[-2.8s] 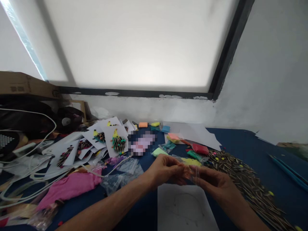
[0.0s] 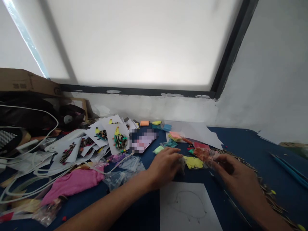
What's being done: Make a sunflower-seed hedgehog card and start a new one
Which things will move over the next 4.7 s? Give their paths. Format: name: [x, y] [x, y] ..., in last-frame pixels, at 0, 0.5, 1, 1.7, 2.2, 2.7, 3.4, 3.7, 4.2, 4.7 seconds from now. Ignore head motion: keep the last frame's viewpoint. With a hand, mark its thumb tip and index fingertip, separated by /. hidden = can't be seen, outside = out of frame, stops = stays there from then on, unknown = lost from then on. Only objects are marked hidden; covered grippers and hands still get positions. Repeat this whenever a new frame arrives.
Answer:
small clear bag of orange clay: [205, 155] [202, 149] [204, 152] [194, 153] stops
clear bag of yellow clay: [193, 163] [198, 163] [192, 153] [187, 154] [187, 166] [186, 167] [185, 172] [186, 172] [189, 165] [191, 165]
left hand: [179, 163]/[184, 158] [190, 173]/[194, 168] [181, 153]/[184, 155] [185, 149]/[184, 155] [196, 165]/[188, 165] [196, 169]/[186, 167] [197, 167]/[188, 172] [199, 171]/[189, 173] [191, 168]/[186, 156] [202, 174]/[193, 183]
right hand: [211, 160]/[211, 163] [208, 162]/[202, 155] [208, 159]/[206, 158] [206, 159]/[205, 162] [199, 165]/[204, 185] [194, 173]/[194, 178] [193, 177]/[193, 182] [192, 177]/[198, 186] [193, 180]/[201, 184] [193, 179]/[200, 186]

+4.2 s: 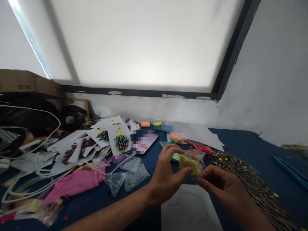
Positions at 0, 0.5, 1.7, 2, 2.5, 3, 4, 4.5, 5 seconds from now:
clear bag of yellow clay: [190, 166] [193, 167] [190, 172] [188, 173] [187, 177] [187, 174] [180, 164] [175, 159] [169, 161]
small piece of yellow clay: hidden hidden hidden hidden hidden hidden [205, 173] [200, 172] [197, 177]
left hand: [192, 170]/[187, 157] [203, 175]/[194, 184] [193, 165]/[193, 161] [196, 164]/[193, 173] [197, 168]/[190, 173] [200, 176]/[192, 168] [186, 166]/[186, 165] [180, 160]/[184, 154] [202, 178]/[195, 182]
right hand: [194, 181]/[202, 186] [195, 181]/[201, 188] [196, 180]/[206, 181] [198, 176]/[197, 177] [195, 179]/[191, 169] [193, 182]/[189, 176] [200, 175]/[201, 179] [197, 174]/[195, 172] [194, 181]/[189, 167]

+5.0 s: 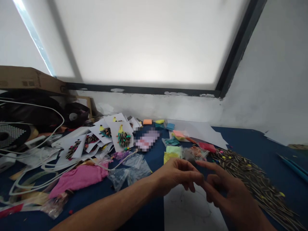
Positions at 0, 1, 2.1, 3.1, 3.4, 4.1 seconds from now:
small piece of yellow clay: [201, 175] [193, 187] hidden [196, 196] [194, 192] [192, 193]
left hand: [207, 175]/[199, 180] [196, 188]/[188, 192] [199, 193]/[197, 209] [199, 193]/[198, 205] [196, 193]/[194, 203] [200, 203]/[196, 197]
right hand: [198, 179]/[192, 164] [195, 191]/[192, 194] [196, 202]/[192, 201] [193, 197]/[192, 199] [194, 197]/[190, 194] [193, 197]/[192, 200]

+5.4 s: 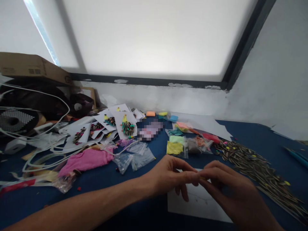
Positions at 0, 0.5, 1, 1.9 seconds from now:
small piece of yellow clay: hidden [199, 174] [199, 178] [208, 166]
left hand: [204, 176]/[200, 184] [205, 176]/[198, 178] [205, 179]/[197, 184] [197, 177]/[193, 179]
right hand: [198, 181]/[196, 180] [199, 175]/[197, 180] [197, 180]/[195, 182] [206, 168]/[205, 164]

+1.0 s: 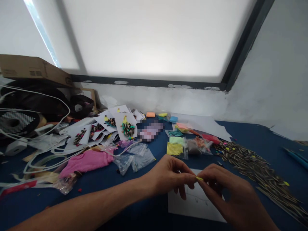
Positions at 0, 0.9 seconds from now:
small piece of yellow clay: [199, 179] [207, 167]
left hand: [205, 180]/[197, 185] [197, 178]/[193, 180]
right hand: [197, 181]/[195, 183] [206, 168]/[204, 165]

